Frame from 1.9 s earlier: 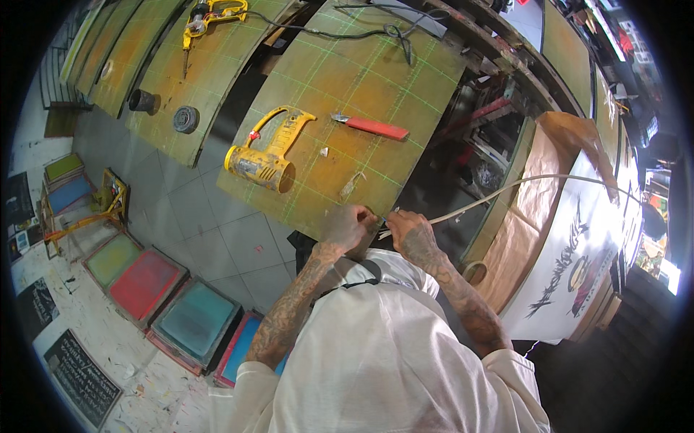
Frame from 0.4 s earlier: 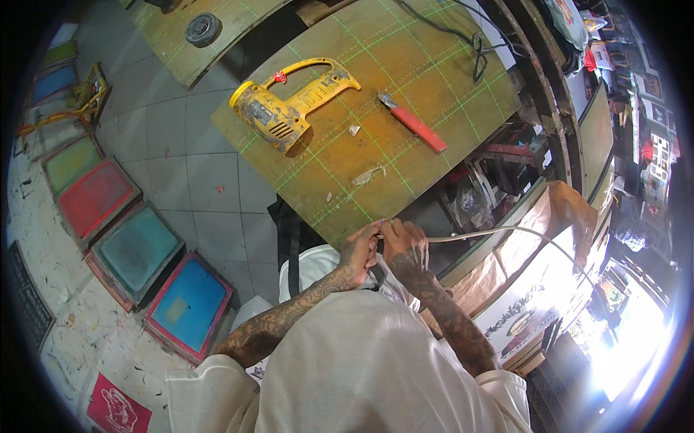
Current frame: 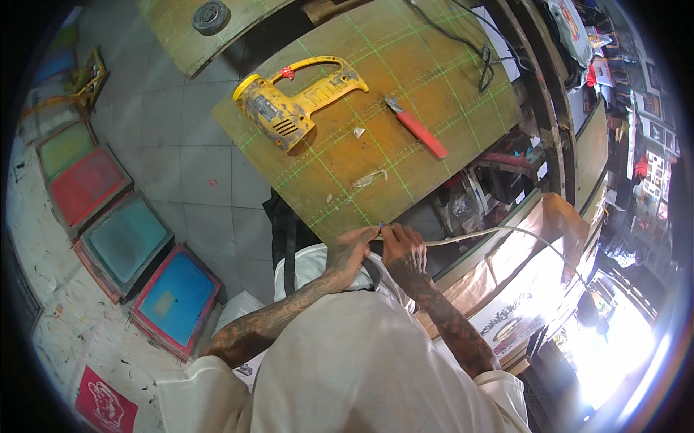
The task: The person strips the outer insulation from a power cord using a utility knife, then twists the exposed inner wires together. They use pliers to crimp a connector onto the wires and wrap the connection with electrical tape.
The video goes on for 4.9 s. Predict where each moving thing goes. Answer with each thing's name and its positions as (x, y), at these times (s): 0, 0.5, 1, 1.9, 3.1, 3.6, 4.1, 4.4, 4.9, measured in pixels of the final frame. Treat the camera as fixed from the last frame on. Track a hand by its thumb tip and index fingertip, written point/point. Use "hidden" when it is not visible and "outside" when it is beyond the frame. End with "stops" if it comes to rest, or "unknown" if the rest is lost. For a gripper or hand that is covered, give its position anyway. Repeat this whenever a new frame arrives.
white power cord: (488, 231) (491, 230) (487, 223) (487, 238) (518, 271) (552, 285) (587, 260) (610, 262) (631, 267)
left hand: (373, 231)/(377, 234) (380, 230)/(378, 230) (373, 234)/(384, 229) (370, 229)/(376, 237) (392, 250)/(400, 236) (430, 342)/(446, 315) outside outside outside
right hand: (386, 240)/(384, 231) (392, 240)/(392, 235) (384, 243)/(382, 234) (380, 243)/(380, 236) (417, 257)/(414, 250) (452, 345)/(441, 333) outside outside outside

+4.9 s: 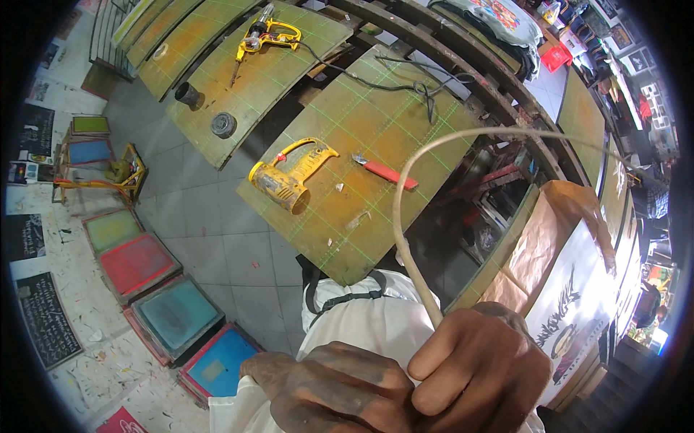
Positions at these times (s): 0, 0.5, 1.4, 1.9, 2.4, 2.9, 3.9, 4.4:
white power cord: (445, 139) (532, 205) (553, 263) (549, 255) (514, 273) (511, 267) (513, 270) (510, 277)
left hand: outside (366, 284)/(375, 240) (418, 237)/(417, 221) (429, 246)/(424, 227) (396, 251)/(391, 250) (389, 244)/(383, 241) (392, 246)/(381, 241) (384, 243)/(379, 240)
right hand: outside (430, 272)/(423, 257) (459, 228)/(453, 224) (448, 239)/(447, 232) (404, 251)/(408, 251) (398, 246)/(402, 248) stops

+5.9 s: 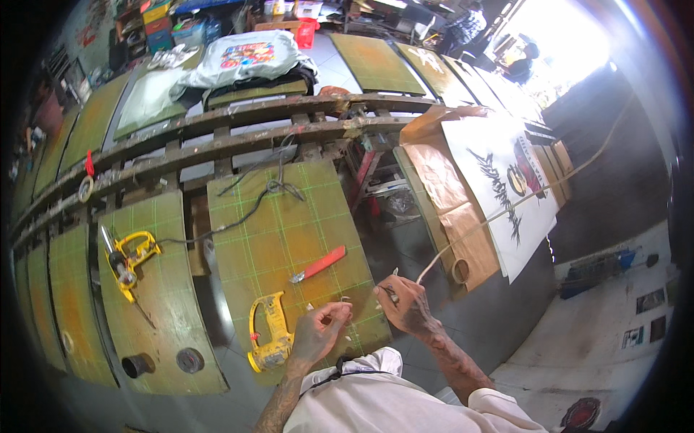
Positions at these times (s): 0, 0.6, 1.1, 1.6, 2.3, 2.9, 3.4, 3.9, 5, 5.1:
white power cord: (477, 226) (451, 202) (414, 192) (382, 189) (402, 180) (412, 186) (399, 197) (398, 283) (320, 282) (304, 271)
black heat gun power cord: (270, 187) (270, 187) (270, 187) (270, 187) (270, 187) (270, 187) (270, 187) (270, 187) (256, 195) (262, 202)
left hand: (348, 310)/(349, 310) (343, 317)/(349, 325) (349, 314)/(347, 287) outside (481, 419)/outside (487, 422)/(435, 429) outside (267, 317)/(278, 304) (190, 306)/(246, 285) (184, 306)/(245, 275)
right hand: (381, 293)/(384, 291) (364, 318)/(362, 312) (373, 300)/(359, 296) outside outside (472, 430)/(468, 425) (474, 412)/(461, 403) (281, 331)/(278, 314) (266, 175)/(256, 164) (283, 185)/(277, 158)

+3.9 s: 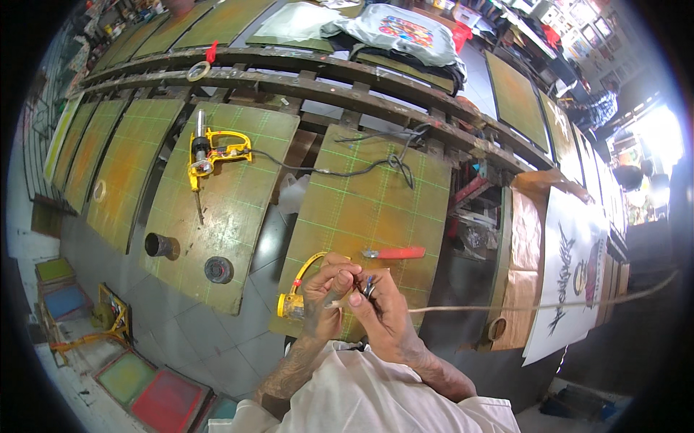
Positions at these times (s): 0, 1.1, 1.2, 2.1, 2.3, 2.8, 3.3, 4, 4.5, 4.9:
white power cord: (477, 309) (419, 272) (420, 255) (438, 383) (412, 403) (386, 399) (443, 390) (463, 337) (471, 336) (317, 273)
black heat gun power cord: (393, 161) (380, 161) (387, 171) (341, 265) (340, 277) (355, 266) (372, 252) (384, 239) (410, 252) (386, 235)
left hand: (344, 276)/(358, 270) (271, 226)/(344, 237) (273, 224)/(355, 228) (362, 302)/(380, 295) (327, 331)/(353, 328) (352, 340)/(360, 346) (376, 342)/(373, 347) (350, 318)/(373, 315) (394, 360)/(398, 337) outside
right hand: (352, 296)/(355, 279) (399, 148)/(396, 133) (416, 166)/(424, 140) (368, 319)/(362, 292) (380, 336)/(363, 315) (402, 349)/(378, 347) (425, 340)/(399, 332) (578, 270)/(557, 213) (529, 274)/(502, 233) (543, 226)/(514, 223)

